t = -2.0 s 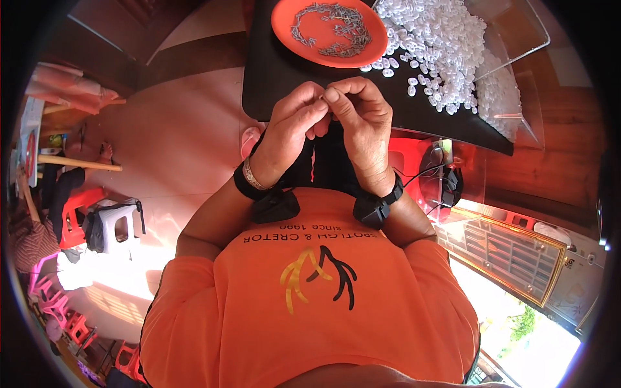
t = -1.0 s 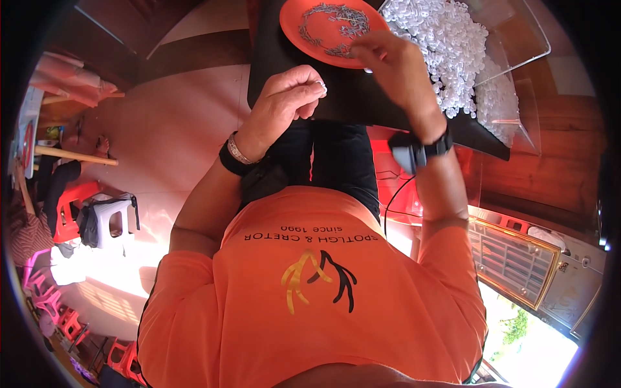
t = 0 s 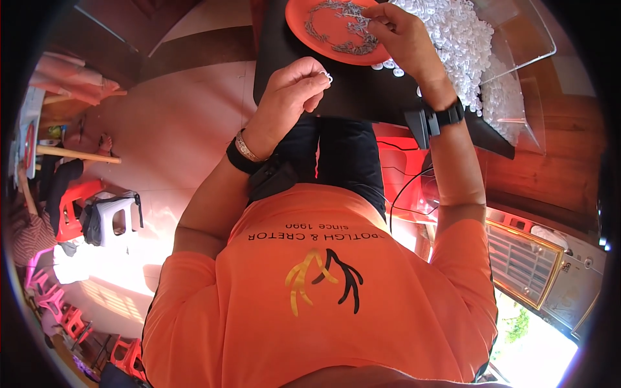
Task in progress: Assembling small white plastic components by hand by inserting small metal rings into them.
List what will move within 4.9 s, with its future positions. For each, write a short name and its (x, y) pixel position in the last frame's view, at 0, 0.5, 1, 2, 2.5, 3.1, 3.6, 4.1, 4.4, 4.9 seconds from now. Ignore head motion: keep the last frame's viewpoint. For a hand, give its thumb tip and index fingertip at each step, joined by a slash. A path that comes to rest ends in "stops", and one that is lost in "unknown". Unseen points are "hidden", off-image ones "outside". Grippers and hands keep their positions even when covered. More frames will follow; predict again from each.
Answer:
small white plastic insert: (328, 78) (333, 106) (337, 115) (335, 113) (336, 118) (332, 116) (329, 109) (335, 112) (335, 108) (330, 108)
small metal spring: (369, 19) (343, 105) (344, 111) (337, 113) (339, 116) (334, 114) (335, 104) (340, 108) (340, 103) (335, 103)
white oval plastic shell: hidden hidden hidden hidden hidden hidden (423, 83) (375, 85) (347, 97) (345, 94)
left hand: (326, 74)/(327, 87) (334, 107)/(326, 118) (337, 116)/(333, 127) (338, 117)/(328, 126) (338, 119)/(329, 131) (335, 118)/(331, 129) (327, 107)/(323, 121) (332, 110)/(330, 122) (331, 105)/(333, 118) (327, 107)/(325, 118)
right hand: (367, 28)/(366, 17) (355, 99)/(346, 100) (353, 104)/(347, 109) (342, 109)/(340, 116) (345, 114)/(340, 115) (339, 115)/(342, 116) (416, 79)/(425, 79) (383, 85)/(370, 77) (360, 96)/(352, 86) (357, 95)/(350, 87)

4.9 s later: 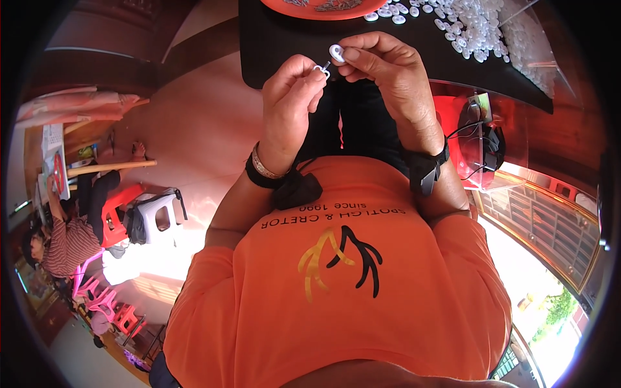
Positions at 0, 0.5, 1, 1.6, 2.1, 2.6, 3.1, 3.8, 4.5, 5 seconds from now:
white oval plastic shell: (337, 53) (333, 60) (325, 68) (327, 68) (331, 73) (330, 80) (332, 81) hidden hidden hidden
left hand: (319, 70)/(320, 83) (321, 75)/(320, 89) (322, 78)/(323, 91) (318, 75)/(328, 84) (317, 68)/(331, 80) (309, 71)/(325, 82) (310, 78)/(323, 83) (312, 77)/(313, 99) (270, 41)/(268, 28) (291, 36)/(279, 17)
right hand: (350, 51)/(341, 44) (344, 59)/(337, 51) (339, 69)/(332, 62) (328, 88)/(332, 64) (329, 90)/(330, 61) (323, 96)/(321, 67) (320, 95)/(320, 76) (324, 98)/(326, 84) unknown

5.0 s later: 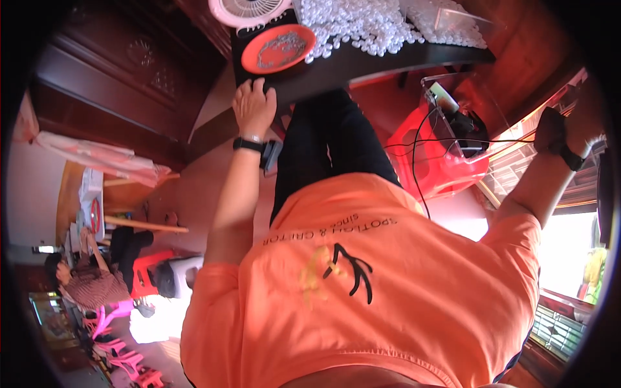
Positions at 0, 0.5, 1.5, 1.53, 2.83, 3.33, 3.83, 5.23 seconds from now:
left hand: (270, 90)/(261, 81) (272, 83)/(263, 75) (275, 99)/(265, 85) (275, 99)/(265, 85) (284, 94)/(280, 82) (287, 83)/(300, 90) (278, 84)/(289, 94) (286, 86)/(289, 92)

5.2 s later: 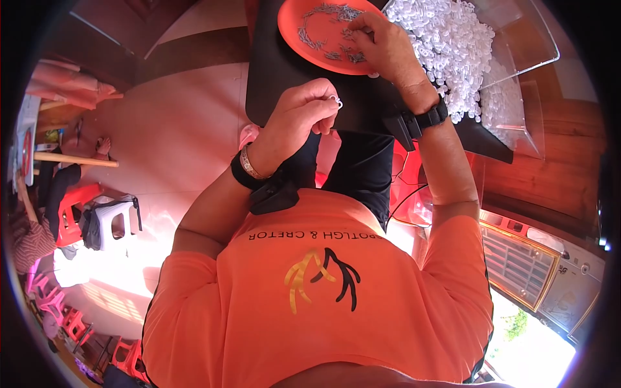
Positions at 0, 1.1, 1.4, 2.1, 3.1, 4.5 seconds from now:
small white plastic insert: (338, 103) (341, 119) (342, 121) (340, 122) (334, 127) (332, 119)
small metal spring: (349, 32) (345, 115) (345, 117) (344, 119) (337, 125) (337, 113)
left hand: (335, 102)/(333, 112) (342, 121)/(336, 131) (342, 124)/(337, 133) (338, 126)/(334, 134) (336, 131)/(328, 137) (332, 119)/(335, 128)
right hand: (353, 29)/(353, 22) (352, 110)/(347, 115) (350, 112)/(347, 117) (351, 115)/(348, 120) (344, 126)/(345, 126) (344, 114)/(335, 96)

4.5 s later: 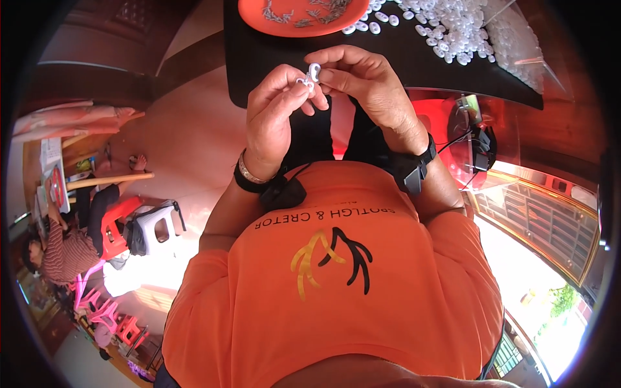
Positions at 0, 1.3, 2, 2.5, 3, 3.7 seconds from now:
small white plastic insert: (306, 83) (305, 96) (309, 89) (309, 89) (309, 86) (306, 97)
white oval plastic shell: (314, 72) (310, 84) (318, 72) (313, 76) (310, 78) (313, 95)
left hand: (303, 83)/(313, 92) (295, 95)/(306, 107) (306, 89)/(303, 106) (309, 91)/(308, 106) (302, 85)/(312, 94) (299, 85)/(314, 98)
right hand: (323, 76)/(310, 62) (317, 92)/(307, 84) (328, 68)/(318, 63) (324, 75)/(316, 67) (312, 100)/(310, 72) (304, 109)/(304, 81)

